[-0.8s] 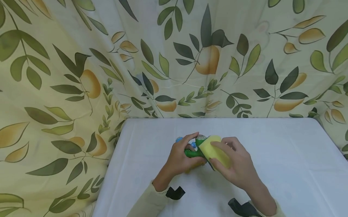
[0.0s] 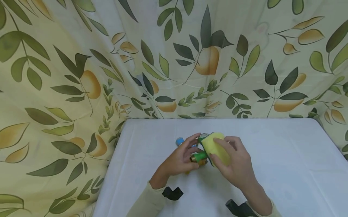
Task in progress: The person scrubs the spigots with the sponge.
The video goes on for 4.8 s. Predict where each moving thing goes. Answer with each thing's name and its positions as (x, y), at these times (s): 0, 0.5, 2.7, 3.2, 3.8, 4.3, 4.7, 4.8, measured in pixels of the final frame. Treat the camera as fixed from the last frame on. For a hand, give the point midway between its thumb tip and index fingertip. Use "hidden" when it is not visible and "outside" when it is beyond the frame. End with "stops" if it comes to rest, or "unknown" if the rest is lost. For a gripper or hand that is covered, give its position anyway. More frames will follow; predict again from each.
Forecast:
green spigot: (201, 154) (200, 154) (199, 156) (203, 161) (202, 157) stops
yellow sponge: (215, 149) (217, 151) (216, 155) (217, 150) (216, 154) (223, 150) (226, 146) (220, 150)
left hand: (206, 147) (201, 149) (201, 147) (208, 150) (210, 153) (214, 156) stops
right hand: (218, 150) (221, 148) (223, 153) (222, 151) (223, 153) (226, 148) (227, 146) (225, 149)

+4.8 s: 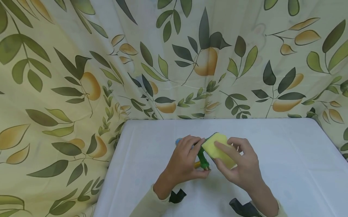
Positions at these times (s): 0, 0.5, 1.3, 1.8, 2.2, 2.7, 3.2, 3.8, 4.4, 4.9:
green spigot: (202, 156) (200, 153) (200, 155) (197, 150) (196, 149) (197, 147) (193, 144) (191, 143) (200, 149) (199, 145)
yellow sponge: (219, 150) (216, 152) (216, 149) (216, 149) (216, 151) (217, 148) (218, 146) (215, 150) (217, 141) (221, 141)
left hand: (214, 154) (214, 155) (213, 154) (209, 150) (207, 145) (207, 145) (200, 139) (201, 140) (213, 156) (204, 146)
right hand: (224, 148) (224, 150) (221, 149) (218, 150) (220, 146) (222, 145) (220, 146) (221, 146) (220, 141) (225, 135)

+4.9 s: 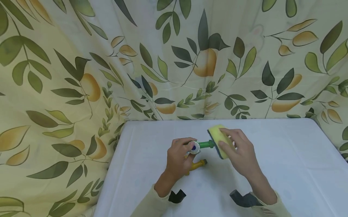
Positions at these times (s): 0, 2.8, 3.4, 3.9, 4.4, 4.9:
green spigot: (199, 146) (196, 145) (196, 148) (190, 142) (178, 129) (177, 133)
yellow sponge: (221, 142) (220, 142) (213, 148) (223, 143) (229, 145) (228, 148)
left hand: (204, 146) (203, 142) (205, 146) (195, 136) (182, 124) (180, 129)
right hand: (225, 136) (221, 142) (218, 148) (228, 141) (232, 143) (232, 146)

